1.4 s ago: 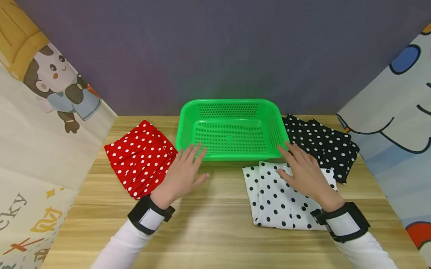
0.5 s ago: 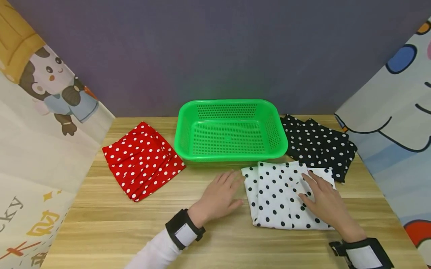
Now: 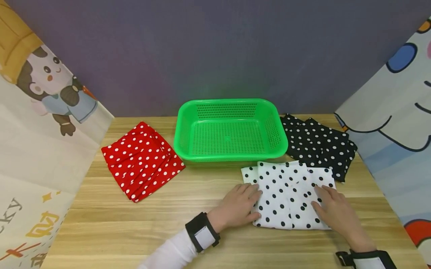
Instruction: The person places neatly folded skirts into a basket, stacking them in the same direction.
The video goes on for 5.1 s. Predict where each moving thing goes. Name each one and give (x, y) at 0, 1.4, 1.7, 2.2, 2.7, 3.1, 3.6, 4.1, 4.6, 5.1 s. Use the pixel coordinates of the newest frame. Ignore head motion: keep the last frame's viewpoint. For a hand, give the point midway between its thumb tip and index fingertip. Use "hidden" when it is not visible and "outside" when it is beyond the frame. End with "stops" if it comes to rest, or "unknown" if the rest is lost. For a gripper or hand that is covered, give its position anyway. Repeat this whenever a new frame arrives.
white polka-dot skirt: (288, 196) (271, 200) (265, 200) (256, 201) (243, 200) (233, 198) (229, 198) stops
left hand: (263, 204) (244, 211) (238, 212) (228, 212) (213, 212) (202, 210) (197, 208) (195, 198) stops
right hand: (318, 198) (303, 202) (296, 202) (287, 201) (273, 201) (263, 200) (258, 201) (266, 191) stops

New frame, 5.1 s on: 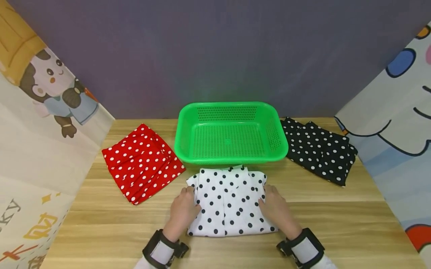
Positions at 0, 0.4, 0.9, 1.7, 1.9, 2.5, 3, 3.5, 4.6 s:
white polka-dot skirt: (229, 202) (230, 202) (232, 204) (234, 178) (234, 170) (234, 150) (234, 137) (233, 125) (230, 131)
left hand: (196, 199) (197, 201) (196, 204) (198, 179) (199, 171) (200, 149) (200, 134) (201, 122) (205, 126)
right hand: (266, 193) (266, 194) (271, 201) (275, 177) (275, 168) (273, 145) (272, 130) (269, 118) (260, 127)

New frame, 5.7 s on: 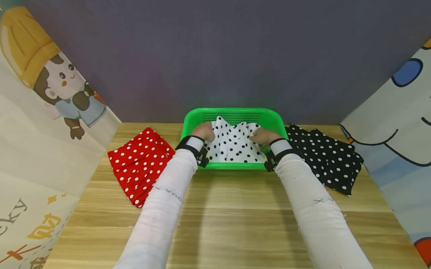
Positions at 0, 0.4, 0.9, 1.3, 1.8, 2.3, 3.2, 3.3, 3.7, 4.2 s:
left hand: (211, 133) (211, 136) (211, 139) (207, 140) (205, 143) (201, 159) (175, 175) (171, 174) (155, 165) (144, 161)
right hand: (255, 140) (257, 138) (256, 136) (258, 135) (261, 141) (265, 159) (257, 191) (255, 193) (249, 197) (247, 199)

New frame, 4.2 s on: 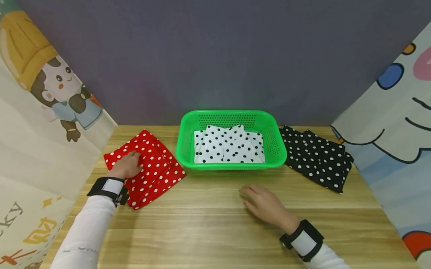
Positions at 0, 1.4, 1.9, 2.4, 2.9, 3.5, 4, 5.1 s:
red polka-dot skirt: (143, 169) (155, 190) (171, 198) (183, 205) (194, 207) (210, 208) (223, 208) (233, 206)
left hand: (140, 163) (148, 188) (159, 201) (168, 210) (173, 214) (178, 215) (192, 218) (202, 201)
right hand: (243, 198) (234, 201) (220, 207) (211, 213) (221, 212) (239, 208) (251, 205) (266, 196)

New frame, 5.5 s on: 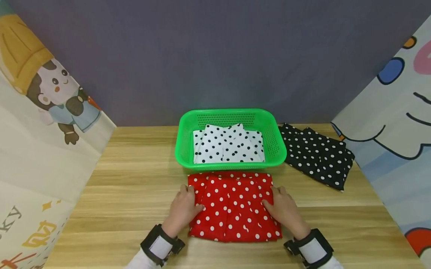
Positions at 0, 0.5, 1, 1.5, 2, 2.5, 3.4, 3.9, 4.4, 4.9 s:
red polka-dot skirt: (232, 207) (232, 207) (232, 209) (232, 208) (232, 200) (233, 183) (231, 161) (230, 149) (230, 137) (229, 131)
left hand: (200, 200) (203, 200) (202, 202) (199, 207) (199, 202) (200, 181) (199, 156) (198, 144) (200, 131) (200, 127)
right hand: (271, 197) (268, 199) (266, 198) (268, 202) (271, 195) (271, 178) (268, 152) (265, 140) (264, 126) (261, 122)

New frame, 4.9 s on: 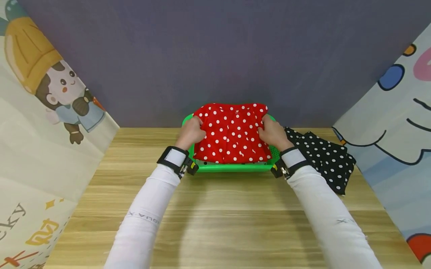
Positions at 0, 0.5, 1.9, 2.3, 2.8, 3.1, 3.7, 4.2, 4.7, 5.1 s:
red polka-dot skirt: (232, 134) (232, 136) (232, 144) stops
left hand: (203, 129) (203, 132) (207, 137) (207, 138) (207, 141) (205, 140) (206, 143) (204, 157) (200, 171) (199, 179)
right hand: (263, 125) (261, 126) (257, 136) (257, 138) (257, 139) (255, 138) (260, 146) (271, 157) (292, 161) (302, 159)

